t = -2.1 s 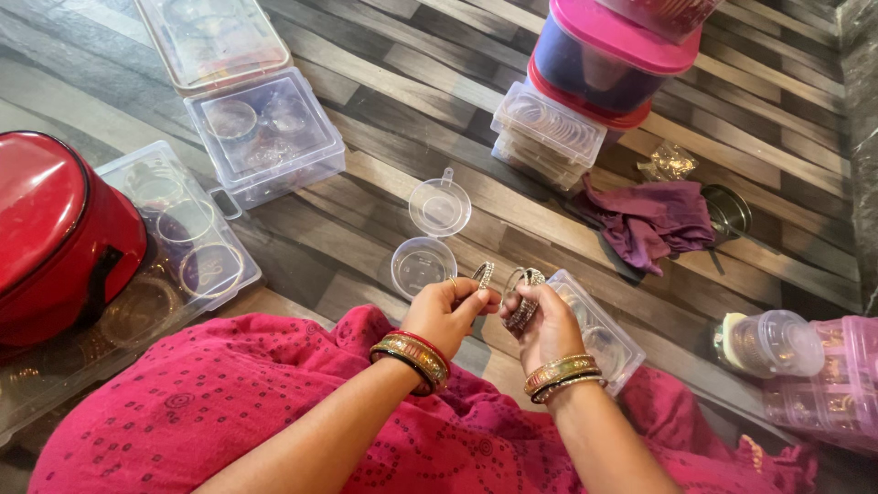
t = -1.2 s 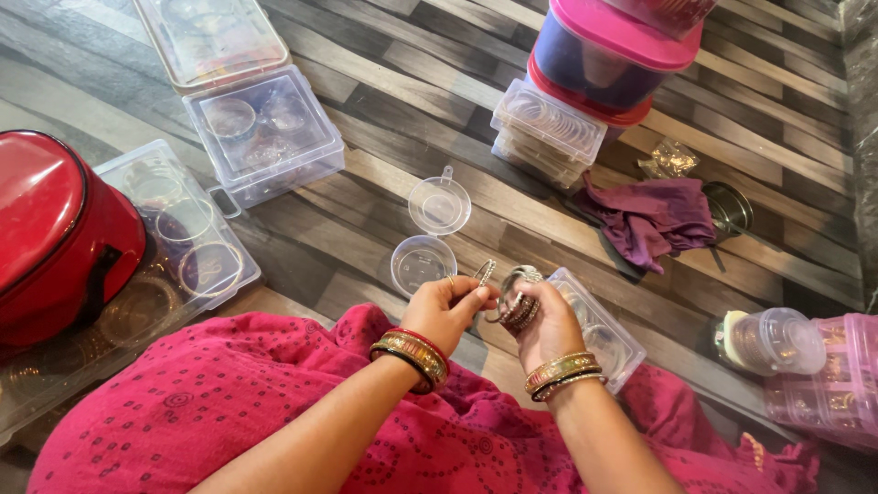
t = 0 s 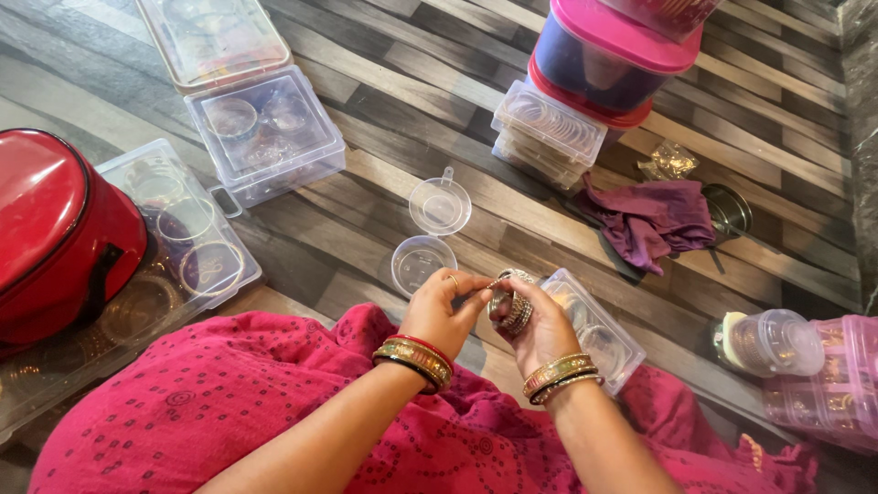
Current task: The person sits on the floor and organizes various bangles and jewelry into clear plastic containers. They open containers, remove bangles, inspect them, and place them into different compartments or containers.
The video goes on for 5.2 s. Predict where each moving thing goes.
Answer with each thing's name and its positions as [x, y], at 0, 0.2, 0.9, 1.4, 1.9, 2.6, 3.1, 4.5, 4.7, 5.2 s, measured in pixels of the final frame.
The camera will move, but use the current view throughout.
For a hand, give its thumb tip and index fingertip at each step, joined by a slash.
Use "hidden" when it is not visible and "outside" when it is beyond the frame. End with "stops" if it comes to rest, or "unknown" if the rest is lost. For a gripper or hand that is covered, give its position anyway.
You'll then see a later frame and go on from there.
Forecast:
silver patterned bangles: [510, 302] [517, 299] [486, 308] [462, 260] [431, 262] [431, 269] hidden hidden hidden hidden
small round clear container with hinged lid: [423, 266] [423, 266] [423, 266] [420, 271] [419, 261] [426, 269] [415, 270] [704, 355] [735, 387] [786, 404]
left hand: [489, 295]/[488, 284] [500, 314]/[504, 284] [447, 253]/[446, 237] [408, 224]/[389, 220] [398, 214]/[406, 232] [386, 215]/[401, 233] [411, 284]/[410, 267] [673, 336]/[643, 304] [672, 365]/[659, 331] [708, 370]/[693, 333]
right hand: [518, 279]/[507, 284] [518, 281]/[512, 280] [486, 313]/[476, 309] [454, 288]/[455, 281] [430, 289]/[426, 284] [488, 215]/[474, 219] [420, 309]/[430, 247] [663, 382]/[715, 320] [689, 394]/[750, 363] [728, 407]/[760, 391]

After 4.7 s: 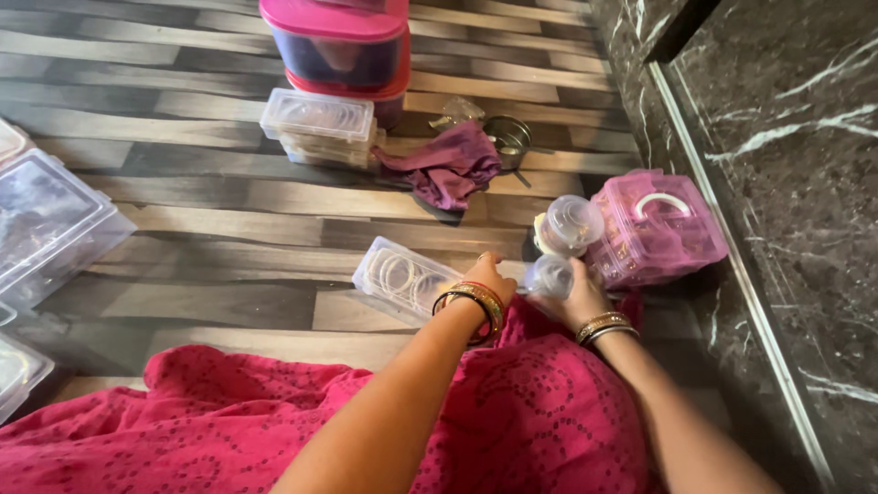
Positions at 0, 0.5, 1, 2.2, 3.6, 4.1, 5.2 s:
small round clear container with hinged lid: [549, 279] [577, 276] hidden [584, 286] stops
narrow rectangular clear bangle box: [407, 283] [407, 283] [407, 283] [353, 279] [384, 228] [456, 239] [455, 241]
square lavender hinged plastic box: [48, 228] [48, 228] [48, 228] [48, 228] [87, 215] [304, 248] [340, 255]
left hand: [509, 282]/[496, 258] [544, 273]/[528, 247] [466, 254]/[458, 232] [306, 296]/[301, 281] [140, 280]/[105, 222] [298, 324]/[313, 276] [293, 312]/[266, 278]
right hand: [531, 300]/[569, 253] [560, 297]/[578, 272] [505, 260]/[512, 250] [389, 312]/[370, 243] [376, 286]/[370, 228] [411, 256]/[417, 235] [384, 278]/[393, 284]

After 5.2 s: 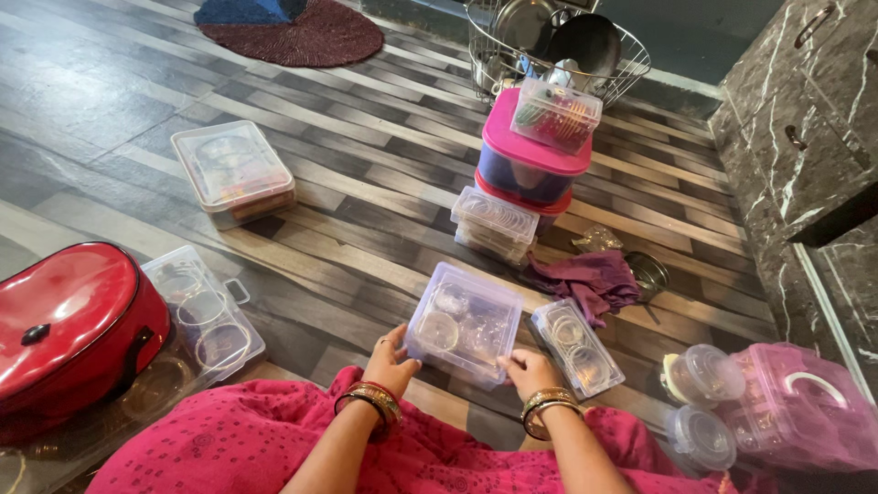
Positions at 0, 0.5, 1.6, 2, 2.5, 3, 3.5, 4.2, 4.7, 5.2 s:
square lavender hinged plastic box: [465, 324] [464, 327] [461, 331] [467, 331] [469, 326] [453, 332] [454, 343] stops
clear plastic wrapper: hidden hidden hidden hidden hidden [473, 340] [480, 343] [459, 337] [427, 346] [425, 347]
multicolored beaded bangles: hidden hidden hidden hidden hidden [475, 343] [475, 343] [464, 345] [423, 354] [420, 355]
left hand: [418, 363]/[402, 325] [423, 349]/[392, 340] [421, 358]/[404, 354] [422, 355]/[410, 350] [426, 313]/[457, 267] [409, 286]/[419, 258] [436, 329]/[422, 286] [411, 325]/[415, 331] [384, 307]/[433, 313] [389, 307]/[430, 311]
right hand: [500, 358]/[503, 366] [505, 359]/[494, 395] [506, 361]/[489, 384] [516, 344]/[505, 334] [491, 355]/[483, 339] [468, 398]/[459, 389] [499, 334]/[507, 329] [494, 313]/[491, 317] [468, 320]/[463, 325] [427, 367]/[435, 341]

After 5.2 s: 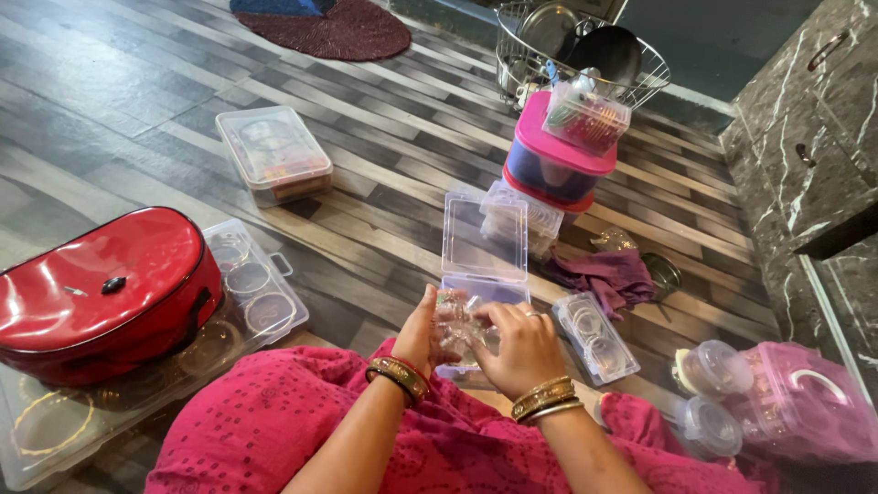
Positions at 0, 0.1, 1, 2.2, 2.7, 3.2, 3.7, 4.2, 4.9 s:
clear plastic wrapper: [462, 324] [463, 323] [466, 319] [469, 314] [445, 373] [457, 336] [559, 316] [576, 299] [621, 207]
multicolored beaded bangles: [460, 329] [460, 330] [462, 326] [502, 299] [469, 311] [427, 305] [440, 299] [484, 284] [423, 272]
left hand: [430, 286]/[464, 293] [436, 289]/[464, 295] [436, 285]/[462, 295] [423, 296]/[423, 302] [457, 306]/[479, 307] [440, 301]/[452, 300] [456, 304]/[469, 317] [492, 305]/[496, 312] [435, 292]/[427, 293]
right hand: [469, 339]/[476, 316] [470, 346]/[474, 324] [487, 324]/[474, 319] [525, 307]/[513, 316] [492, 334]/[489, 340] [436, 376]/[452, 304] [566, 286]/[555, 270] [564, 292]/[550, 295] [608, 219]/[675, 215]

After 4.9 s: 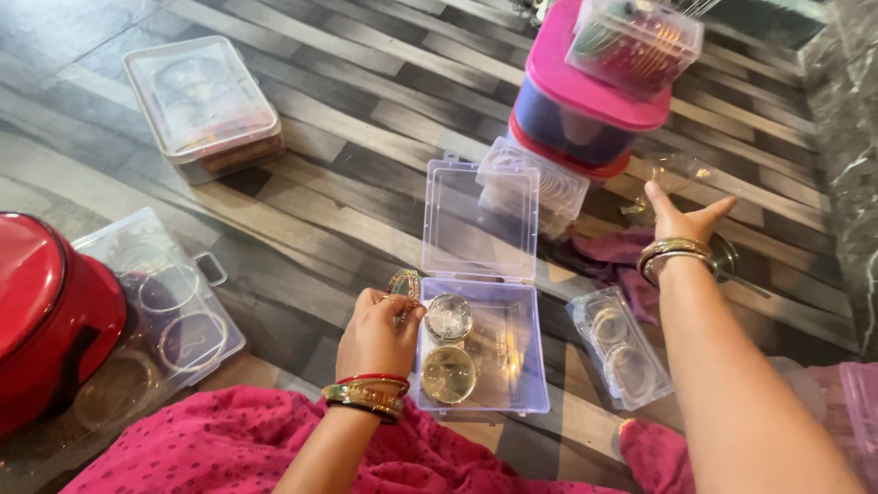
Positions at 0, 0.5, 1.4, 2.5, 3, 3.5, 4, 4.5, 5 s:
clear plastic wrapper: [675, 181] [651, 207] stops
multicolored beaded bangles: [403, 287] [400, 289] [369, 297] [372, 307] [329, 279] [310, 285] [330, 310] [360, 335] hidden
stack of gold bangles: [447, 375] [450, 370] [404, 306] [398, 337] [368, 312] [349, 318] stops
stack of thin silver bangles: [447, 317] [447, 317] [447, 317] [447, 317] [447, 317] [455, 323] [489, 351] [487, 444] [320, 330]
left hand: [418, 313]/[410, 312] [409, 297]/[413, 314] [393, 297]/[393, 303] [355, 259]/[370, 269] [349, 282]/[349, 274] [336, 276]/[335, 282] [355, 303]/[353, 308] [407, 339]/[401, 329] [383, 372]/[382, 362]
right hand: [653, 194]/[747, 190] [482, 381]/[468, 374] [441, 328]/[435, 316] [430, 362]/[424, 279] [375, 336]/[387, 271] [448, 338]/[489, 294] [490, 360]/[499, 309] [484, 437]/[493, 344] [338, 346]/[357, 271]

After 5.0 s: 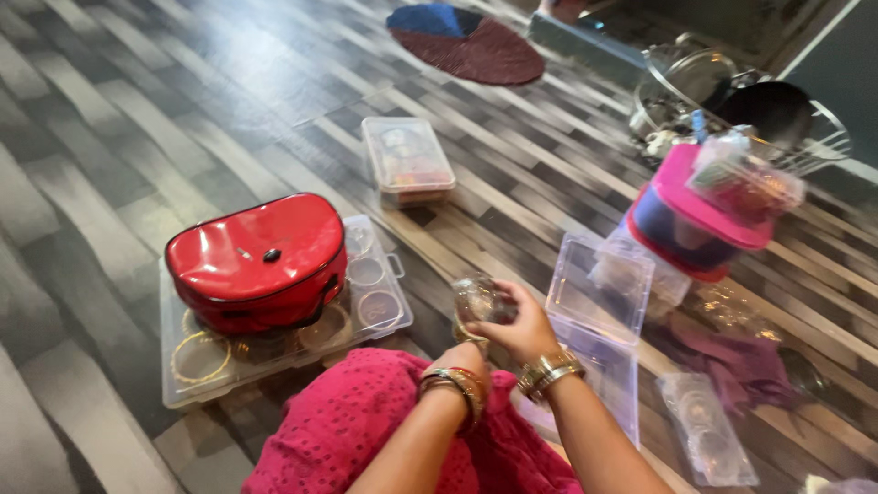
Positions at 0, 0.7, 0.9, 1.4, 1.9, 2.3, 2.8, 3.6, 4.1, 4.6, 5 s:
square lavender hinged plastic box: [590, 377] [590, 377] [590, 377] [590, 377] [590, 377] [554, 374] [539, 379] [675, 330] [609, 367] [631, 341] [597, 349]
multicolored beaded bangles: hidden hidden hidden hidden [479, 328] [477, 323] [466, 311] [435, 302] [458, 315] [481, 329] [506, 360]
stack of thin silver bangles: [480, 302] [363, 276] stops
bindi card: [544, 373] [544, 373] [544, 373] [528, 364] [538, 348] [509, 326] [497, 309] [460, 281] [454, 290] [519, 317] [536, 327]
left hand: [482, 369]/[479, 364] [479, 360]/[469, 341] [475, 325]/[465, 321] [474, 324]/[474, 321] [502, 335]/[493, 339] [500, 331]/[493, 332] [487, 315]/[483, 320] [453, 295]/[452, 300] [443, 301]/[440, 308] [501, 325]/[498, 332] [518, 336]/[515, 341]
right hand: [470, 328]/[491, 282] [434, 290]/[435, 265] [534, 312]/[532, 308] [537, 368]/[540, 373] [556, 363]/[562, 358] [592, 387]/[577, 370] [613, 418]/[582, 382] [785, 330]/[754, 347] [665, 419]/[657, 415] [652, 387]/[630, 385] [616, 386]/[603, 393]

